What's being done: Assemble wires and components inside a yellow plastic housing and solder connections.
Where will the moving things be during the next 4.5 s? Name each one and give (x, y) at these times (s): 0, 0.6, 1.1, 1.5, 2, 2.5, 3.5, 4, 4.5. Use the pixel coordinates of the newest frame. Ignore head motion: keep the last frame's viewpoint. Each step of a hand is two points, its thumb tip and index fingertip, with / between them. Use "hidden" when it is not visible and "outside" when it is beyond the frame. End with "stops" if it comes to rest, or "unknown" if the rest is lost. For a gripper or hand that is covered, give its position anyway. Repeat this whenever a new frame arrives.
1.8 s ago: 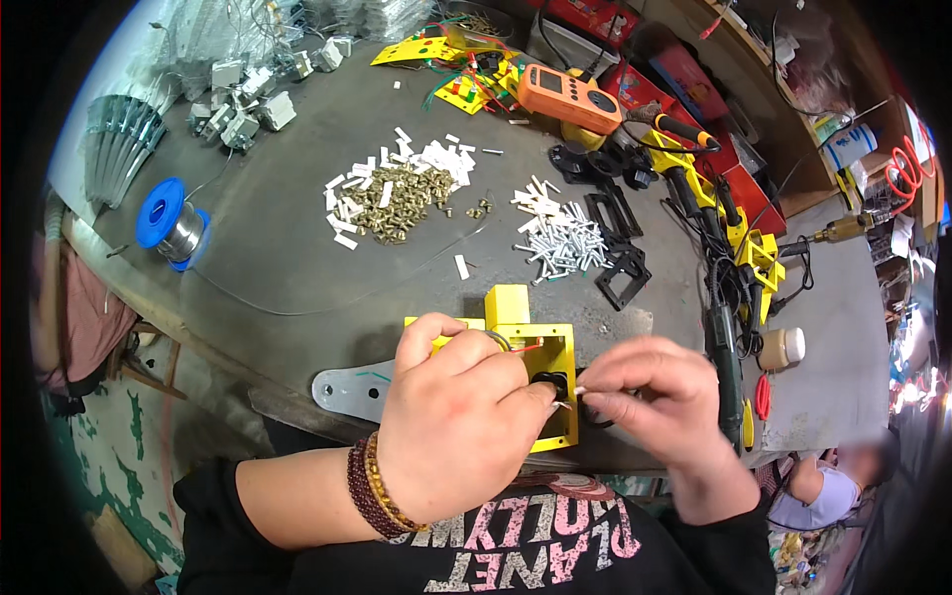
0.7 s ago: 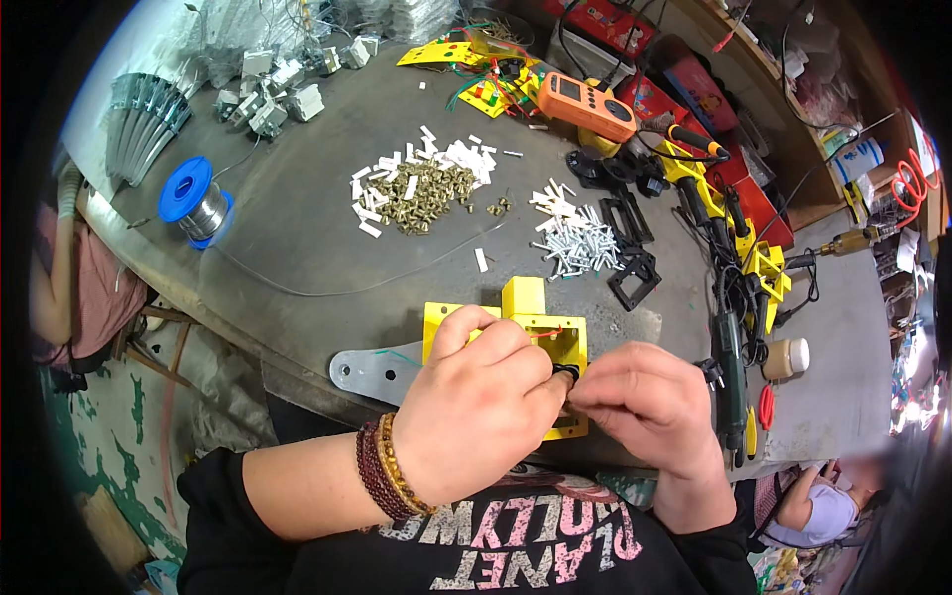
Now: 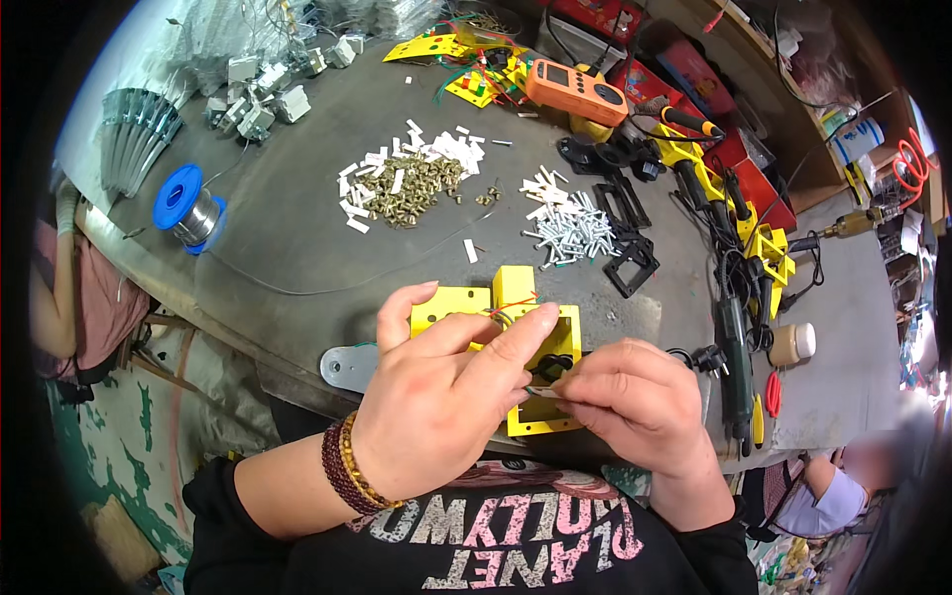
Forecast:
small white insulating sleeve: (541, 391) (546, 393) (542, 386) (540, 382) (523, 382) stops
thin red wire: (513, 305) (513, 305) (513, 305) (513, 305) (513, 305) (487, 333) hidden hidden hidden
thin white wire: hidden hidden hidden hidden (533, 345) (539, 354) (553, 340) (560, 333) (552, 341)
left hand: (503, 389)/(548, 309) (524, 413)/(561, 357) (529, 401)/(530, 390) (491, 405)/(521, 388) (388, 351)/(405, 321) (495, 294)/(488, 287) (532, 356)/(527, 349) (543, 345)/(532, 337) (533, 346)/(537, 333)
right hand: (573, 405)/(569, 390) (567, 404)/(574, 388) (562, 394)/(583, 384) (573, 383)/(574, 365) (561, 340)/(575, 328) (564, 346)/(572, 333) (563, 348)/(577, 342) (586, 321)/(585, 340) (566, 348)/(575, 342)

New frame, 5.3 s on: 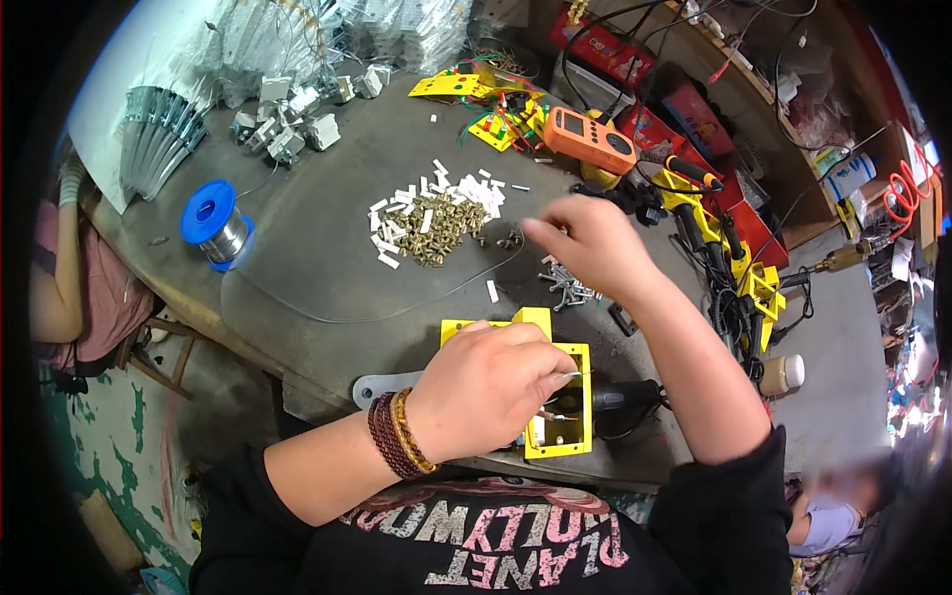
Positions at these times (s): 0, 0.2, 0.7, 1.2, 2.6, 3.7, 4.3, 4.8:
left hand: (561, 385)/(561, 372) (567, 387)/(569, 373) (539, 381)/(540, 368) (533, 375)/(532, 365) (520, 255)/(505, 247) (554, 403)/(559, 389) (546, 411)/(557, 397) (543, 411)/(571, 408)
right hand: (526, 229)/(545, 234) (493, 205)/(512, 208) (561, 321)/(559, 306) (522, 392)/(526, 373) (593, 346)/(592, 348) (576, 416)/(576, 403) (588, 415)/(585, 404) (563, 416)/(578, 372)

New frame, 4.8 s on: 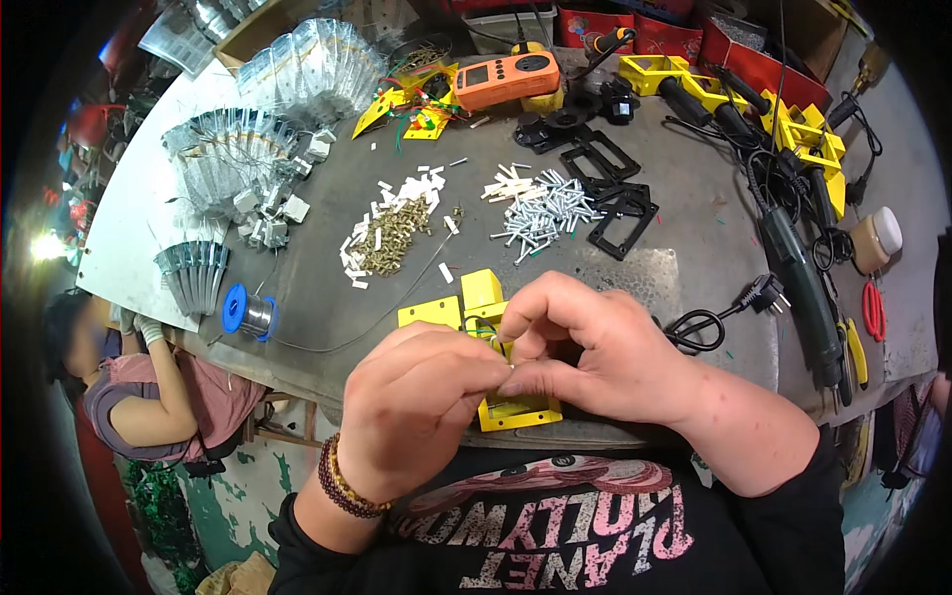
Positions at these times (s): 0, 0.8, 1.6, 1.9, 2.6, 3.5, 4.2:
small white insulating sleeve: (490, 361) (502, 341) (529, 325) (539, 319) hidden hidden hidden
thin green wire: (479, 321) (479, 321) (479, 321) (499, 328) hidden hidden hidden
left hand: (481, 382)/(495, 375) (486, 346)/(483, 334) (429, 326)/(411, 318) (484, 346)/(485, 318) (479, 341)/(488, 322) (481, 340)/(483, 331) (480, 349)/(482, 344)
right hand: (510, 383)/(503, 331) (518, 354)/(521, 337) (529, 340)/(536, 331) (538, 338)/(542, 329) (523, 335)/(523, 327) (522, 336)/(531, 338) (528, 361)/(522, 348)

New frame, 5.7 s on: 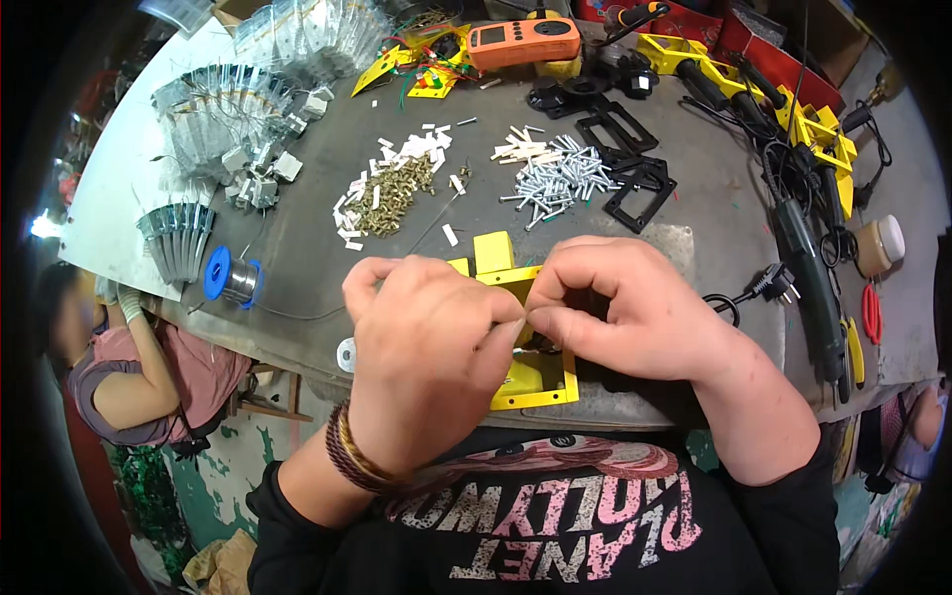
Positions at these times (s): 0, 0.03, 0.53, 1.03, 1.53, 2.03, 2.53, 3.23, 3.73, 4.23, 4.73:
thin red wire: hidden hidden hidden (453, 317) (463, 318) (441, 269) (462, 262) (493, 254) (518, 254) stops
thin green wire: (488, 323) (487, 324) (475, 316) (460, 307) stops
left hand: (499, 328)/(500, 318) (500, 328)/(499, 316) (500, 325)/(497, 316) (438, 354)/(431, 305) (432, 348)/(431, 307) (428, 287)/(433, 289) (471, 274)/(482, 268) (495, 278)/(512, 280) (504, 271)/(511, 270) (498, 280)/(510, 269) (502, 278)/(498, 269)
right hand: (541, 324)/(547, 316) (542, 324)/(548, 313) (541, 334)/(559, 317) (561, 276)/(546, 269) (482, 311)/(475, 293) (497, 251)/(506, 245) (489, 269)/(465, 248) (524, 248)/(502, 236) (520, 215)/(555, 233) (499, 249)/(510, 235) (528, 259)/(512, 227)

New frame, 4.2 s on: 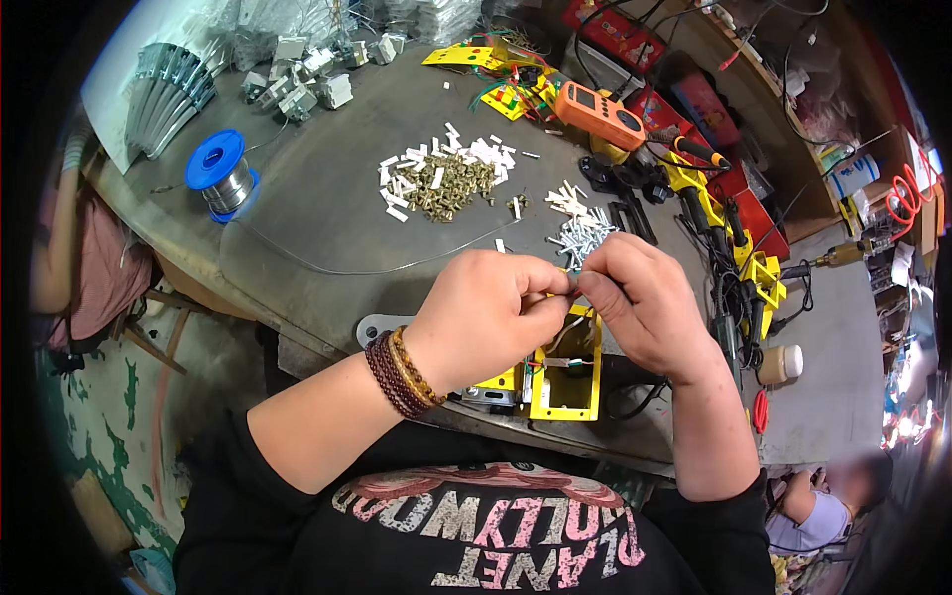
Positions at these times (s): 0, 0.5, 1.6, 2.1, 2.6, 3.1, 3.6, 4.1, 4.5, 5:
small white insulating sleeve: (516, 208) (516, 208) (516, 208) (516, 208) (510, 208) (542, 242) (592, 298) (585, 300) (579, 302) (577, 304)
thin red wire: (571, 295) (573, 292) (565, 306) (571, 311) (579, 312) (582, 313) (582, 313) (585, 315) stops
left hand: (552, 308)/(556, 301) (563, 308)/(557, 299) (551, 321)/(554, 307) (550, 326)/(551, 313) (559, 322)/(556, 311) (561, 321)/(561, 308) (561, 323)/(560, 311) (566, 327)/(566, 262) (575, 327)/(573, 282) (576, 331)/(566, 319)
right hand: (579, 285)/(589, 278) (597, 302)/(602, 275) (594, 315)/(601, 280) (585, 312)/(602, 295) (511, 218)/(527, 216) (606, 300)/(603, 282) (614, 318)/(611, 301) (601, 320)/(589, 310) (602, 317)/(609, 297) (607, 310)/(608, 302)

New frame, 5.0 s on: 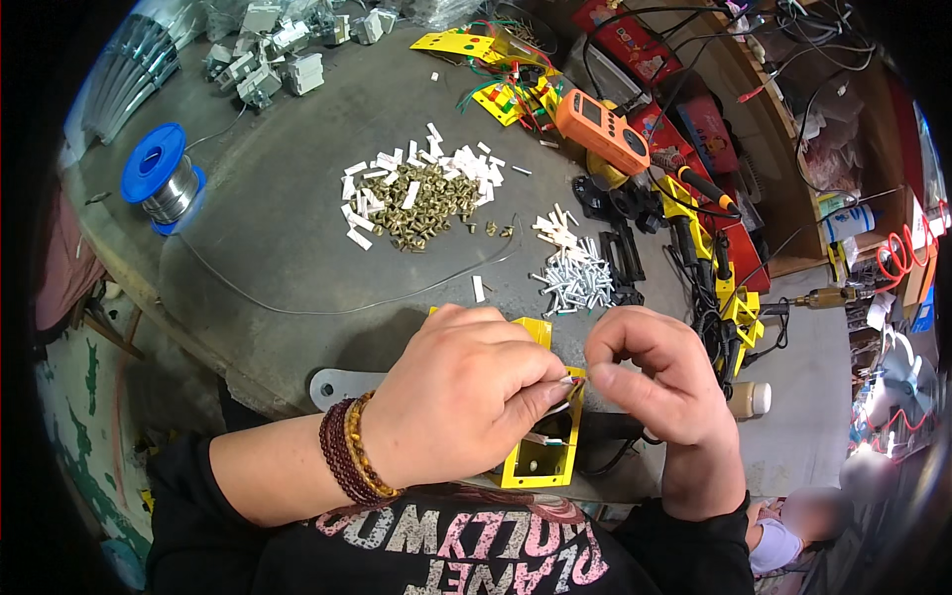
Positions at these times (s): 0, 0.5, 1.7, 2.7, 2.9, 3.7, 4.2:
soldering iron with black and orange handle: (684, 174) (684, 174) (724, 365) (676, 350) (677, 350) (693, 362) (665, 353)
strand of solder wire: (330, 312) (330, 312) (516, 374) (502, 362) (501, 356) (515, 379) (521, 379)
thin red wire: (576, 382) (577, 383) hidden (537, 390) (537, 390) (537, 390) hidden
left hand: (559, 398)/(549, 383) (551, 393)/(545, 382) (490, 389)/(509, 391) (507, 390)/(512, 381) (512, 384)/(513, 373) (500, 397)/(519, 393) (504, 399)/(524, 392)
right hand: (596, 379)/(598, 369) (594, 372)/(604, 366) (780, 339)/(763, 315) (742, 340)/(726, 320) (741, 339)/(724, 320) (751, 349)/(732, 325) (732, 329)/(711, 313)

